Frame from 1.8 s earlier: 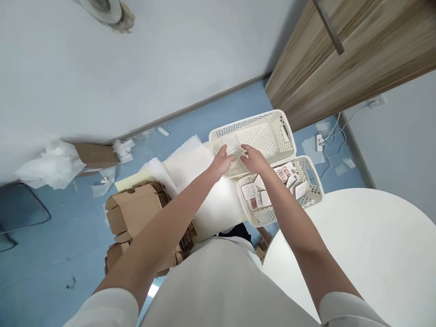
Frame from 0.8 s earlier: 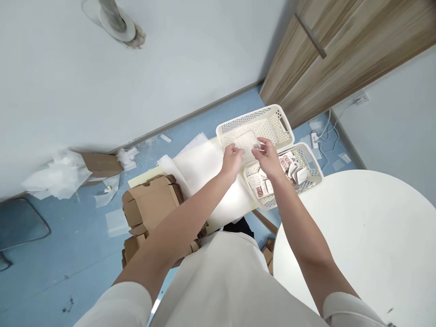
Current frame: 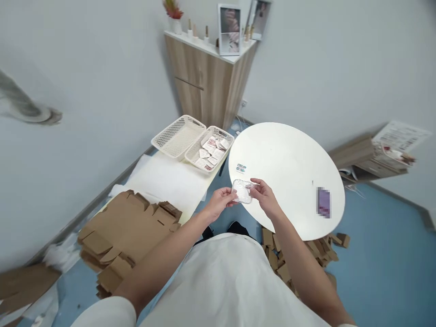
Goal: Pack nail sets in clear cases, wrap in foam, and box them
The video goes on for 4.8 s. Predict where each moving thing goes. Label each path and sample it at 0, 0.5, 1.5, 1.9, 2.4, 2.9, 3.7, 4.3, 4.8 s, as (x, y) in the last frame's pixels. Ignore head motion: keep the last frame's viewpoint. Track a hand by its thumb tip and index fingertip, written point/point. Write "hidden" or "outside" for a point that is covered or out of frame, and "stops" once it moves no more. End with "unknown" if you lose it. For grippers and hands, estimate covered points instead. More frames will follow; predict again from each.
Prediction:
clear plastic hinged case: (243, 191) (292, 199) (311, 196) (310, 196) (312, 199) (316, 200) (313, 202) (290, 197) (284, 196)
left hand: (238, 195)/(237, 195) (290, 199)/(285, 200) (312, 208)/(306, 194) (306, 196)/(297, 191) (310, 212)/(300, 186) (314, 212)/(308, 191) (307, 210)/(299, 200) (287, 208)/(278, 201) (277, 208)/(274, 200)
right hand: (251, 188)/(250, 181) (305, 196)/(300, 192) (310, 200)/(310, 186) (316, 208)/(316, 188) (311, 212)/(313, 196) (317, 214)/(317, 198) (325, 200)/(314, 197) (298, 210)/(293, 203) (286, 213)/(285, 202)

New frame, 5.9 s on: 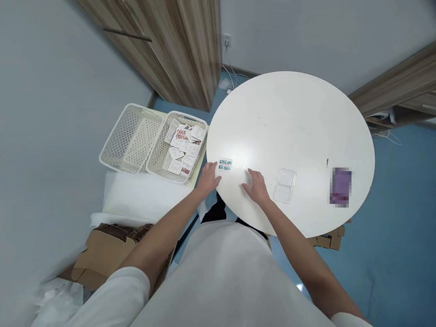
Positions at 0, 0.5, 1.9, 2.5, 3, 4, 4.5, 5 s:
clear plastic hinged case: (285, 186) (285, 186) (285, 186) (284, 186) (287, 199) (274, 234) (284, 232) (303, 231)
white card of teal press-on nails: (225, 165) (226, 166) (282, 194) (282, 195) (284, 207) (273, 236) (284, 233) (304, 233)
left hand: (220, 178)/(218, 163) (220, 173)/(222, 159) (273, 200)/(279, 185) (275, 199)/(273, 189) (277, 207)/(271, 196) (265, 233)/(264, 221) (274, 232)/(272, 220) (296, 240)/(291, 227)
right hand: (245, 185)/(248, 170) (230, 173)/(232, 159) (284, 203)/(287, 187) (287, 202)/(288, 188) (299, 210)/(294, 199) (298, 244)/(288, 222) (303, 248)/(297, 232) (313, 244)/(312, 227)

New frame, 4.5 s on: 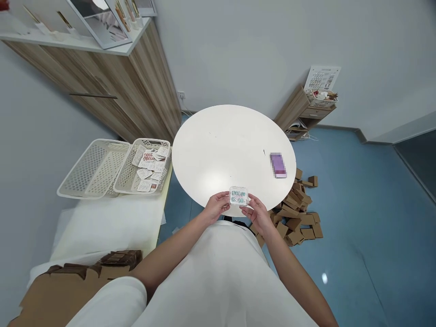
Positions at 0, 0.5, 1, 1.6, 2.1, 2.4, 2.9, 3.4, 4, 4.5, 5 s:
clear plastic hinged case: (238, 196) (252, 191) (246, 190) (222, 181) (189, 168) (185, 163) stops
white card of teal press-on nails: (238, 196) (251, 192) (245, 190) (222, 182) (190, 169) (185, 164) stops
left hand: (231, 198)/(231, 194) (247, 198)/(246, 195) (244, 197)/(242, 198) (219, 189)/(214, 182) (186, 172)/(183, 169) (183, 166)/(179, 163) (186, 167)/(179, 160) (184, 168)/(176, 163) (188, 184)/(182, 179) (194, 217)/(190, 210) (173, 243)/(169, 233)
right hand: (252, 200)/(249, 195) (259, 197)/(259, 190) (253, 194)/(251, 188) (227, 185)/(230, 180) (192, 173)/(196, 167) (187, 167)/(193, 161) (185, 168)/(191, 160) (188, 169)/(197, 162) (202, 182)/(205, 174) (212, 207)/(207, 201) (194, 223)/(190, 217)

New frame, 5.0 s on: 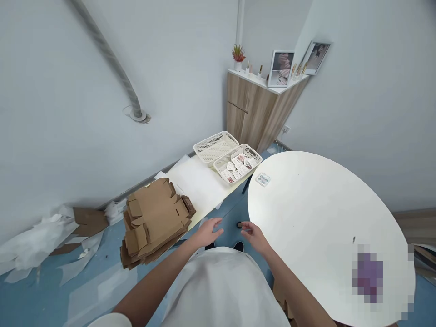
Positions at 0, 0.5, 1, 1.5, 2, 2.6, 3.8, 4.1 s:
white foam wrapping sheet: (196, 183) (196, 183) (196, 183) (196, 183) (196, 183) (194, 182) (238, 195) (286, 207)
left hand: (223, 230)/(223, 220) (203, 225)/(205, 216) (205, 195)/(205, 192) (211, 195)/(204, 193) (207, 194)/(203, 193) (206, 194)/(201, 192) (223, 196)/(223, 196) (261, 217)/(261, 210)
right hand: (243, 232)/(241, 224) (218, 235)/(218, 227) (209, 195)/(211, 188) (209, 185)/(209, 179) (210, 188)/(208, 181) (209, 180)/(206, 179) (246, 213)/(246, 208) (299, 235)/(297, 222)

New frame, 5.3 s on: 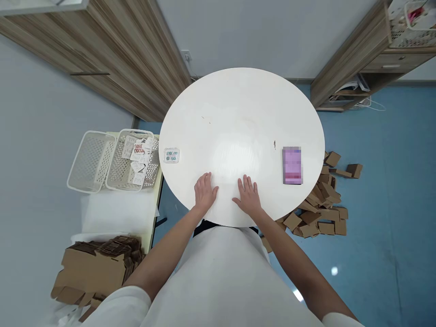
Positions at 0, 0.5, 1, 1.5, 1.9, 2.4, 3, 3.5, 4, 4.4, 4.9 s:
clear plastic hinged case: (172, 155) (172, 155) (172, 155) (172, 155) (180, 158) (229, 185) (233, 196) (234, 193) stops
white card of teal press-on nails: (172, 155) (172, 155) (172, 155) (173, 155) (181, 158) (230, 186) (233, 196) (236, 192) stops
white foam wrapping sheet: (232, 160) (233, 157) (233, 157) (233, 157) (233, 157) (233, 157) (233, 157) (234, 180) (234, 177) (235, 174) (235, 166)
left hand: (218, 187)/(212, 174) (227, 197)/(223, 179) (183, 180)/(172, 166) (164, 168)/(166, 157) (167, 169)/(171, 158) (214, 200)/(220, 186) (221, 214)/(223, 197) (214, 212)/(217, 210) (212, 201)/(213, 202) (214, 192)/(215, 193) (218, 198)/(227, 197)
right hand: (233, 198)/(239, 180) (235, 189)/(239, 170) (198, 179)/(206, 159) (172, 168)/(176, 154) (180, 173)/(185, 155) (235, 208)/(235, 188) (238, 218)/(237, 203) (241, 211)/(239, 212) (244, 209)/(242, 211) (244, 199)/(243, 203) (243, 202)/(236, 200)

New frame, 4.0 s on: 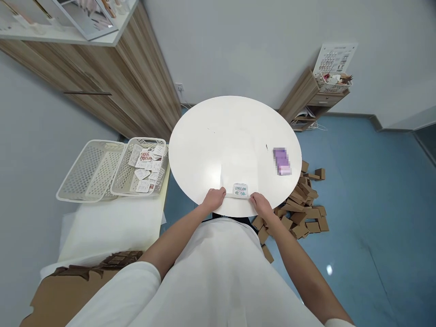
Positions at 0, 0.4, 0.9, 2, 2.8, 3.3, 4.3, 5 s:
white foam wrapping sheet: (239, 174) (239, 172) (239, 164) (237, 167) (237, 172) (236, 173) (231, 176) (233, 175)
left hand: (224, 194)/(225, 196) (224, 187)/(224, 190) (230, 191)/(236, 190) (237, 184)/(238, 185) (225, 178)/(226, 176) (234, 191)/(236, 181) (221, 179)/(219, 180) (239, 198)/(242, 184)
right hand: (253, 199)/(251, 201) (251, 190)/(250, 195) (250, 193)/(243, 193) (245, 183)/(244, 184) (252, 176)/(250, 174) (244, 192)/(240, 185) (246, 176)/(244, 173) (248, 178)/(249, 178)

